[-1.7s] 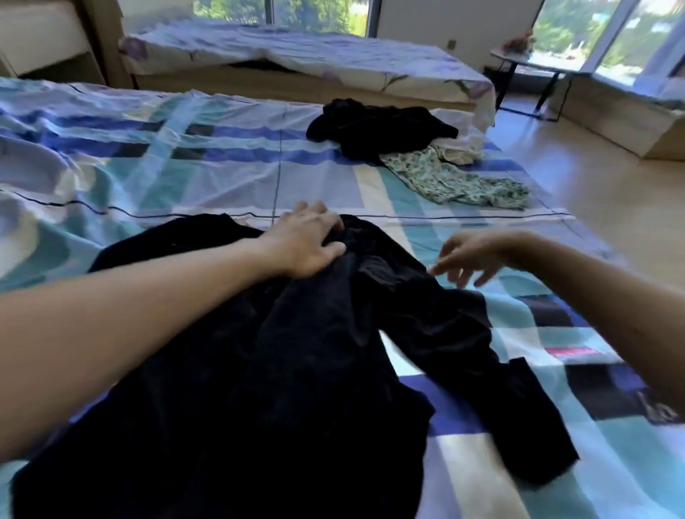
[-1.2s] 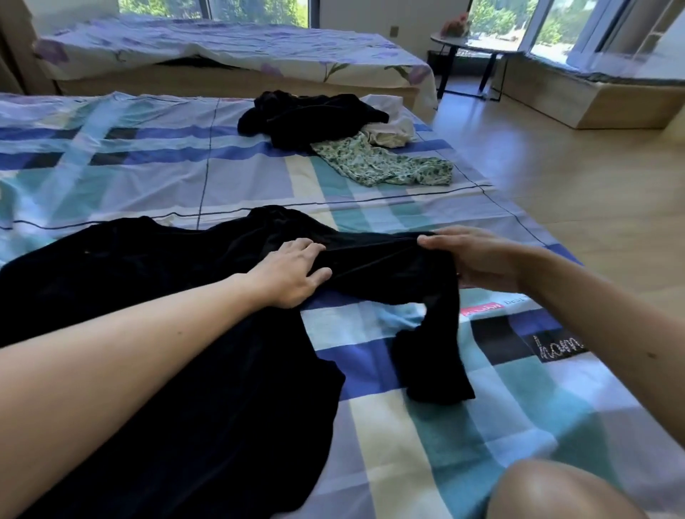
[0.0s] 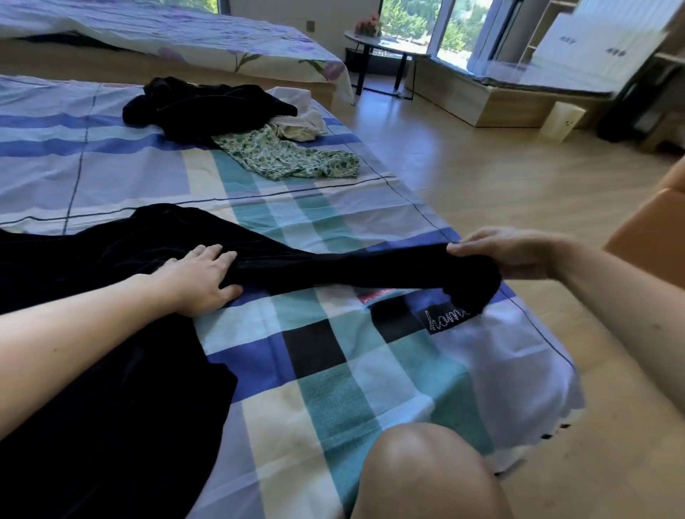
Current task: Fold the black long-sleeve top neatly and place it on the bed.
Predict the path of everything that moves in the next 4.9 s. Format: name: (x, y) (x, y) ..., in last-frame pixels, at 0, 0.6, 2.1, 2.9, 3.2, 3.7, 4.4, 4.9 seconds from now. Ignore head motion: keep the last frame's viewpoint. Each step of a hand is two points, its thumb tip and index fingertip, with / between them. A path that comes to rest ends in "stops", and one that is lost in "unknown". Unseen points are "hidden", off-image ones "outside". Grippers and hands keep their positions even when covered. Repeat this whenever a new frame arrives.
black long-sleeve top: (86, 358) (96, 362) (21, 428) (44, 416) (59, 423) (89, 403) (10, 402) (11, 417)
left hand: (242, 286)/(232, 247) (281, 303)/(288, 260) outside outside outside outside outside outside
right hand: (446, 251)/(449, 273) (496, 324)/(485, 317) (161, 168)/(155, 153) (180, 241)/(182, 229) (92, 272)/(110, 217) outside outside outside

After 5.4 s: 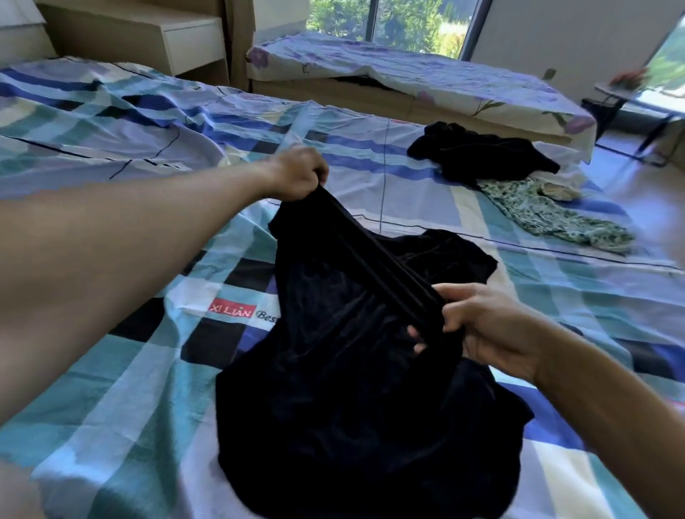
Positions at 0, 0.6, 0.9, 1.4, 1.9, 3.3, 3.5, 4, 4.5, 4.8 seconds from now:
black long-sleeve top: (364, 369) (371, 367) (371, 356) (369, 357) (389, 337) (377, 371) (386, 384) (366, 402) (307, 350) (293, 361)
left hand: (302, 174)/(316, 190) (329, 261)/(332, 230) (334, 240)/(324, 210) (331, 229)/(327, 220) (311, 204)/(317, 200) (311, 268)/(304, 259) (409, 352)/(411, 302) (417, 255)/(424, 297) (289, 286)/(306, 275) (301, 287)/(266, 298)
right hand: (445, 336)/(408, 312) (466, 372)/(442, 359) (458, 285)/(471, 256) (449, 264)/(454, 255) (498, 245)/(499, 243) (470, 296)/(468, 306) (469, 356)/(462, 346) (415, 324)/(390, 287) (401, 327)/(394, 312) (353, 365)/(352, 317)

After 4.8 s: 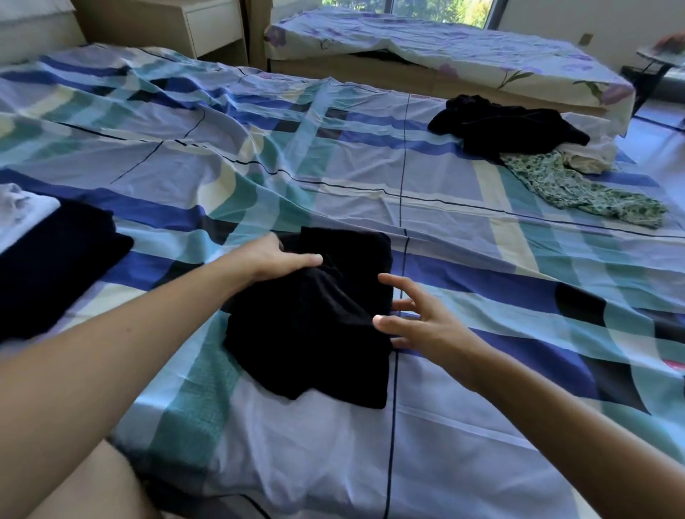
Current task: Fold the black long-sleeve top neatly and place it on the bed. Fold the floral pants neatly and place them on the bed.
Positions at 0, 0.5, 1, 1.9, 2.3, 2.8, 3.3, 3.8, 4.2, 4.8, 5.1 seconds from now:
black long-sleeve top: (319, 318) (301, 318) outside outside outside outside hidden hidden hidden hidden hidden
green floral pants: (573, 190) (573, 190) (573, 190) (573, 190) (573, 190) (573, 190) (573, 190) (575, 182) (536, 187) (433, 243) (438, 224)
left hand: (325, 254)/(292, 265) (301, 278)/(307, 270) outside outside outside (363, 155)/(360, 144) (500, 212)/(499, 203) (495, 217)/(495, 210) (484, 234)/(480, 220) (441, 214)/(449, 194) (414, 168)/(425, 172)
right hand: (374, 322)/(373, 280) (337, 295)/(341, 246) (12, 195)/(20, 87) outside outside (397, 174)/(417, 139) (520, 222)/(529, 211) (538, 205)/(550, 215) (508, 225)/(500, 211) (446, 198)/(444, 150) (466, 158)/(476, 156)

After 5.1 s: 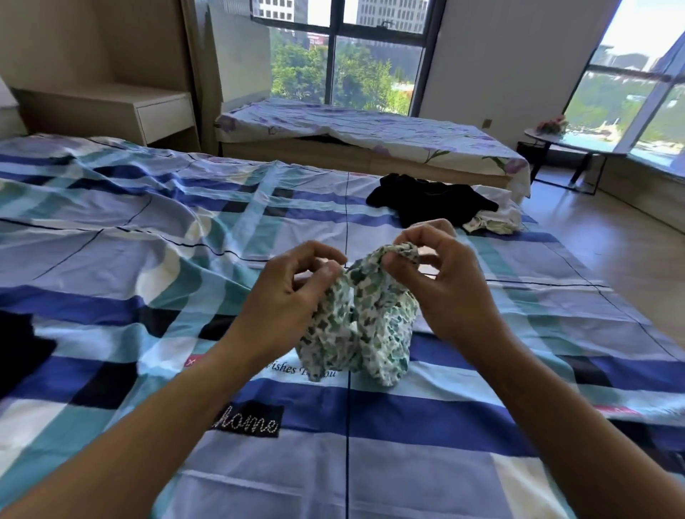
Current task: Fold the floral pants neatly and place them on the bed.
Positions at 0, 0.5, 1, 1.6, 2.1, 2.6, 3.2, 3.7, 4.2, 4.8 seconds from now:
green floral pants: (359, 319) (374, 333) (321, 304) (333, 356) (338, 344) (338, 346) (377, 182) (399, 174) (370, 172) (351, 193)
left hand: (338, 264)/(348, 267) (384, 283)/(382, 284) (271, 213)/(285, 210) (245, 263)/(211, 237) (374, 311)/(370, 301) (380, 297)/(385, 289) outside outside outside outside
right hand: (380, 255)/(388, 253) (363, 267)/(376, 268) (368, 380)/(361, 361) (394, 313)/(392, 327) (395, 268)/(376, 279) (393, 287)/(391, 291) outside/(485, 55) outside outside outside

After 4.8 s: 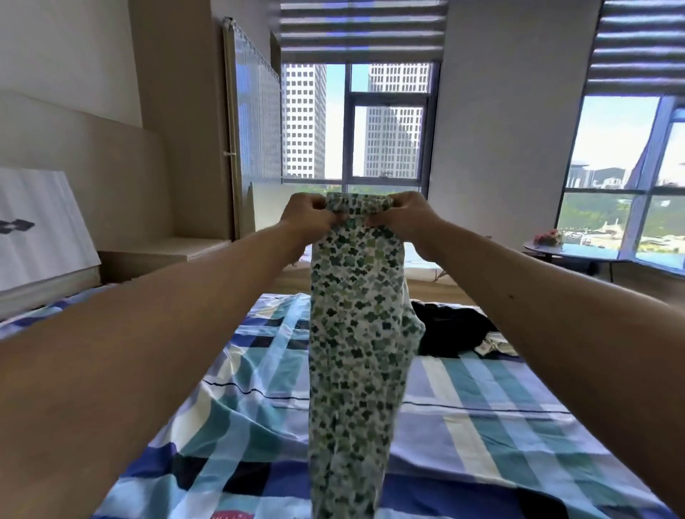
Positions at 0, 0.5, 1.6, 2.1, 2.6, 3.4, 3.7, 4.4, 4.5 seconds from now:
green floral pants: (359, 348) (369, 337) (363, 499) (362, 460) (357, 459) outside outside outside outside
left hand: (346, 216)/(344, 212) (351, 333)/(352, 313) (348, 441)/(353, 432) (359, 508)/(361, 480) (312, 501)/(332, 501) (328, 503)/(335, 461) outside/(361, 515) outside/(349, 515) outside
right hand: (365, 223)/(366, 216) (379, 337)/(383, 319) (384, 451)/(374, 431) (365, 480)/(366, 452) (403, 514)/(393, 512) (387, 502)/(382, 458) outside/(365, 505) outside/(370, 509) outside/(373, 489)

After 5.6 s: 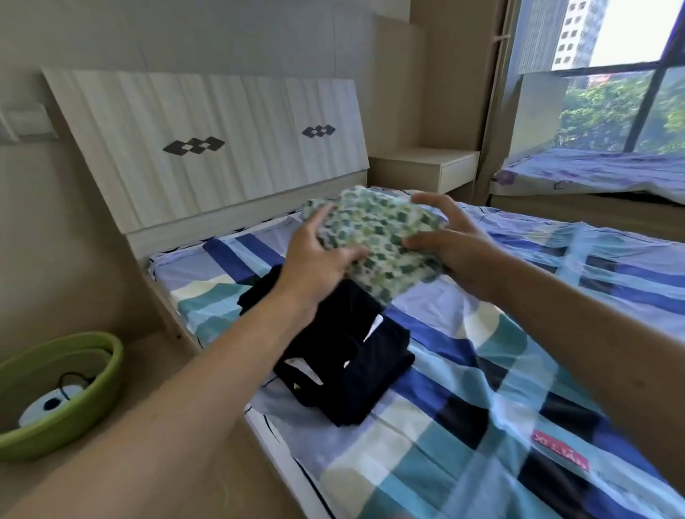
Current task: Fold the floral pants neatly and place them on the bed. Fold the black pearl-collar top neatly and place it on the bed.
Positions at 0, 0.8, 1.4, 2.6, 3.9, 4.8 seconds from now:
green floral pants: (377, 241) (313, 270) hidden hidden hidden hidden
left hand: (372, 247)/(338, 200) (366, 272)/(356, 241) outside outside outside outside
right hand: (400, 248)/(406, 203) (370, 283)/(379, 248) outside outside unknown

